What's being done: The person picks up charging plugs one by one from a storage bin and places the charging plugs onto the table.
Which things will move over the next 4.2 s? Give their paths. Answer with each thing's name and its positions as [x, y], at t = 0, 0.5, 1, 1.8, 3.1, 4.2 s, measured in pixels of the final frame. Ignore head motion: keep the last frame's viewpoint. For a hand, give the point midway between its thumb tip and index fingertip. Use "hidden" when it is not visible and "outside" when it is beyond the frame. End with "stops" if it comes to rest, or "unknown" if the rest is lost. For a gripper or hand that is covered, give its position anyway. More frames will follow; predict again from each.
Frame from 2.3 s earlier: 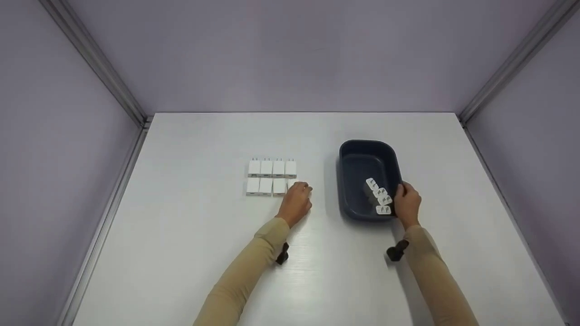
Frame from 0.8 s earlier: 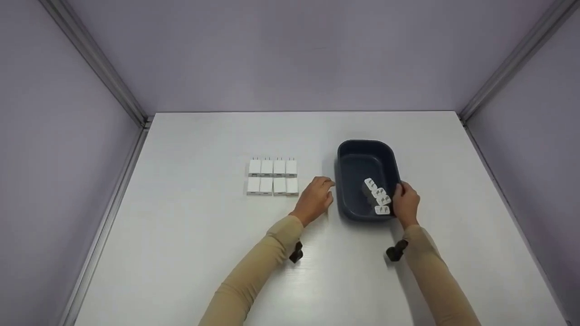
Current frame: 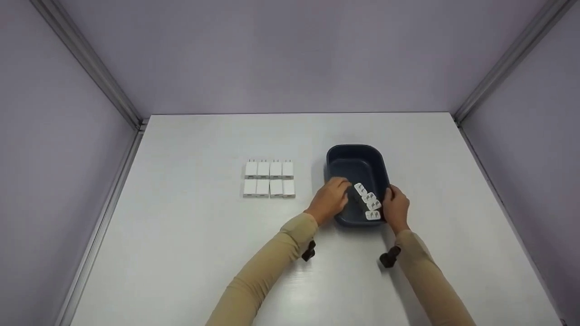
white charging plug: [360, 190] [362, 193] [360, 194] [357, 196] [352, 190] [346, 190]
left hand: [348, 187] [361, 189] [359, 192] [351, 190] [348, 186] [345, 187]

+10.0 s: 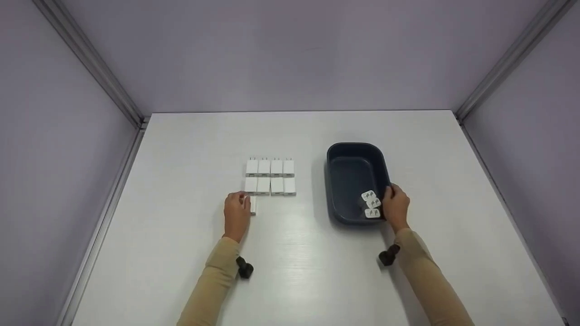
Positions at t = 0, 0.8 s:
left hand: [250, 194] [262, 192]

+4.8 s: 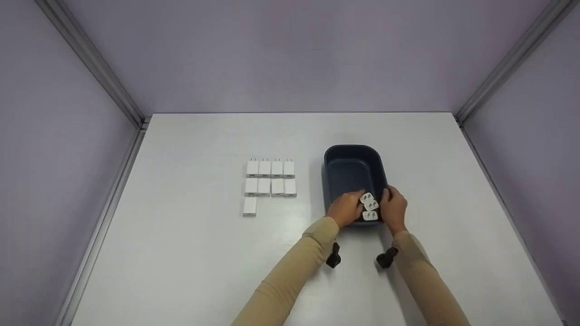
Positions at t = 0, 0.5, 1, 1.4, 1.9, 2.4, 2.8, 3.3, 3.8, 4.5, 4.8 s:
white charging plug: [366, 198] [365, 199] [362, 199] [361, 199] [361, 195] [361, 193] [359, 192] [350, 190] [342, 190] [328, 187] [321, 188]
left hand: [363, 196] [363, 199] [361, 199] [359, 199] [358, 195] [358, 192] [357, 190] [350, 186] [341, 186] [326, 182] [319, 182]

